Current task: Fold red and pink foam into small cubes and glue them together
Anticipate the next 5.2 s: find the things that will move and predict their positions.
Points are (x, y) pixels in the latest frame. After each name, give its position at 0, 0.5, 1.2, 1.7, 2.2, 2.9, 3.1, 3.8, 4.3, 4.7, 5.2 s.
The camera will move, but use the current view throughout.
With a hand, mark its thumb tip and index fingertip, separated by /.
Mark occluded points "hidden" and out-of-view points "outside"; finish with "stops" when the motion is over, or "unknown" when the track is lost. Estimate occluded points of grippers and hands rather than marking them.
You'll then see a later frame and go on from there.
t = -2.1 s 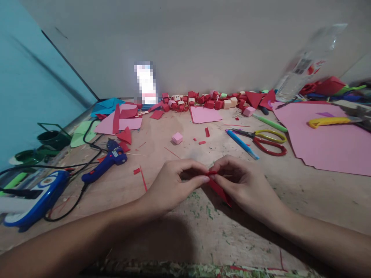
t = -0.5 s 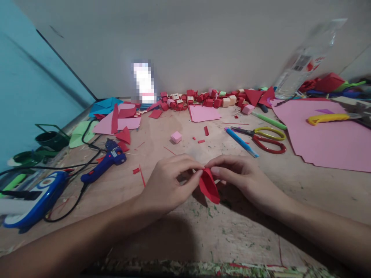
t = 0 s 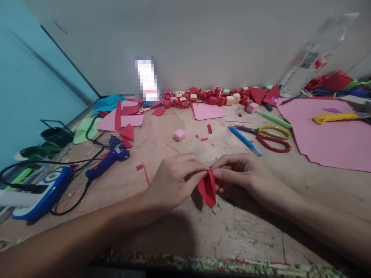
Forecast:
red folded paper box: (208, 188) (211, 190) (215, 178) (212, 171) (203, 162) (210, 167) (209, 166) (210, 169) (211, 170) (209, 174) (208, 174)
left hand: (206, 169)/(211, 176) (204, 175)/(210, 180) (203, 174)/(201, 191) (206, 167)/(204, 167) (198, 163)/(196, 171) (206, 169)/(207, 174) (207, 169)/(208, 172) (207, 170)/(212, 176) (206, 175)/(205, 165) (206, 170)/(209, 160) (204, 169)/(210, 162)
right hand: (208, 172)/(211, 178) (206, 175)/(211, 177) (203, 187)/(203, 174) (209, 187)/(206, 187) (207, 173)/(209, 167) (211, 168)/(213, 167) (209, 169)/(214, 168) (211, 170)/(209, 175) (210, 169)/(216, 165) (211, 166)/(215, 164) (210, 171)/(209, 170)

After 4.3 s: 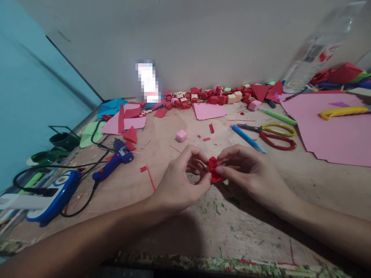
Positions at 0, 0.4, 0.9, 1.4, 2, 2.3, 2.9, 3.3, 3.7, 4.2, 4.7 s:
red folded paper box: (214, 170) (212, 174) (211, 174) (213, 178) (213, 179) (214, 178) (214, 163) (214, 166) (213, 171) (214, 170) (217, 168)
left hand: (210, 176)/(208, 166) (209, 170)/(212, 160) (207, 170)/(213, 162) (210, 172)/(213, 175) (209, 173)/(214, 178) (212, 174)/(215, 176) (212, 171)/(212, 172) (208, 170)/(214, 174) (210, 173)/(210, 172) (214, 172)/(214, 171) (213, 173)/(216, 172)
right hand: (213, 169)/(219, 165) (214, 166)/(218, 164) (213, 171)/(212, 170) (214, 173)/(212, 174) (213, 172)/(215, 178) (214, 176)/(211, 178) (217, 173)/(209, 164) (217, 175)/(207, 173) (214, 177)/(200, 174) (211, 176)/(205, 176) (213, 170)/(211, 173)

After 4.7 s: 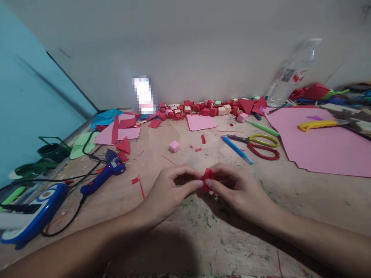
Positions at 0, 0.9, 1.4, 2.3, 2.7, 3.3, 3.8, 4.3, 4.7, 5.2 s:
red folded paper box: (207, 179) (208, 182) (204, 180) (206, 181) (203, 185) (202, 185) (205, 181) (205, 187) (203, 194) (205, 192)
left hand: (203, 184)/(206, 183) (204, 182)/(206, 188) (202, 183)/(204, 188) (203, 181)/(206, 187) (201, 185)/(207, 187) (198, 182)/(202, 187) (201, 184)/(204, 186) (199, 184)/(201, 189) (200, 187)/(200, 196) (202, 187)/(205, 192)
right hand: (203, 181)/(201, 184) (206, 181)/(201, 190) (204, 185)/(198, 186) (204, 182)/(207, 184) (203, 182)/(203, 181) (200, 181)/(203, 183) (204, 176)/(205, 179) (200, 185)/(203, 185) (196, 200)/(205, 191) (200, 201)/(208, 190)

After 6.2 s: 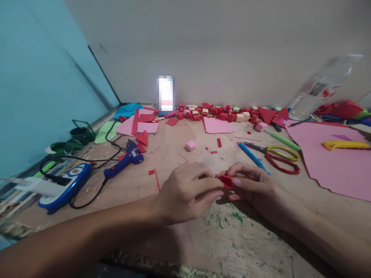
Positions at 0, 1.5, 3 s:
red folded paper box: (225, 181) (223, 187) (218, 176)
left hand: (222, 190)/(224, 188) (220, 192)/(223, 194) (218, 184)/(218, 178)
right hand: (229, 180)/(229, 178) (225, 192)/(222, 179) (224, 181)/(220, 167)

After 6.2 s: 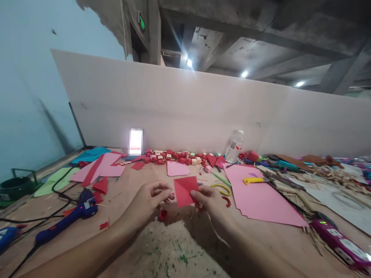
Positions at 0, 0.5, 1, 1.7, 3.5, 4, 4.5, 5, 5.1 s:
red square sheet: (186, 191) hidden hidden (208, 158) stops
pink square sheet: (112, 171) (112, 171) (112, 171) (109, 160) (179, 200) (178, 209) (176, 207) (191, 251) (193, 249)
left hand: (174, 191)/(172, 194) (114, 164)/(115, 172) (121, 166)/(122, 162) (115, 148)/(114, 145) (206, 258)/(223, 251) (175, 237)/(176, 213) (169, 214)/(173, 207) (186, 255)/(193, 229) (186, 249)/(194, 231)

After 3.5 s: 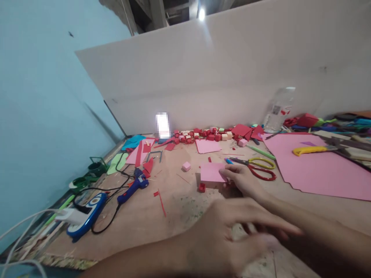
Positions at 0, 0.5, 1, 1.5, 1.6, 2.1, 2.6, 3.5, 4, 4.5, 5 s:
pink square sheet: (213, 173) (214, 181) (212, 179) (233, 215) (235, 214) (230, 216) stops
pink and red cube figure: hidden hidden hidden hidden hidden (210, 130) (214, 178) (217, 182) (215, 183) (214, 186) (212, 183)
left hand: (256, 225)/(276, 222) (215, 203)/(213, 184) (207, 185)/(209, 179) (229, 219)/(234, 198) (228, 214)/(234, 200) (216, 198)/(216, 185) (210, 184)/(214, 178) (210, 188)/(217, 182) (211, 186)/(215, 179) (215, 193)/(214, 183) (214, 191)/(209, 186)
right hand: (218, 171)/(225, 178) (213, 177)/(217, 185) (217, 174)/(212, 178) (210, 132)/(211, 132) (210, 127)/(213, 124) (210, 132)/(211, 133) (218, 179)/(220, 178) (217, 181)/(221, 183) (217, 181)/(218, 179) (215, 181)/(212, 182) (213, 189)/(218, 188)

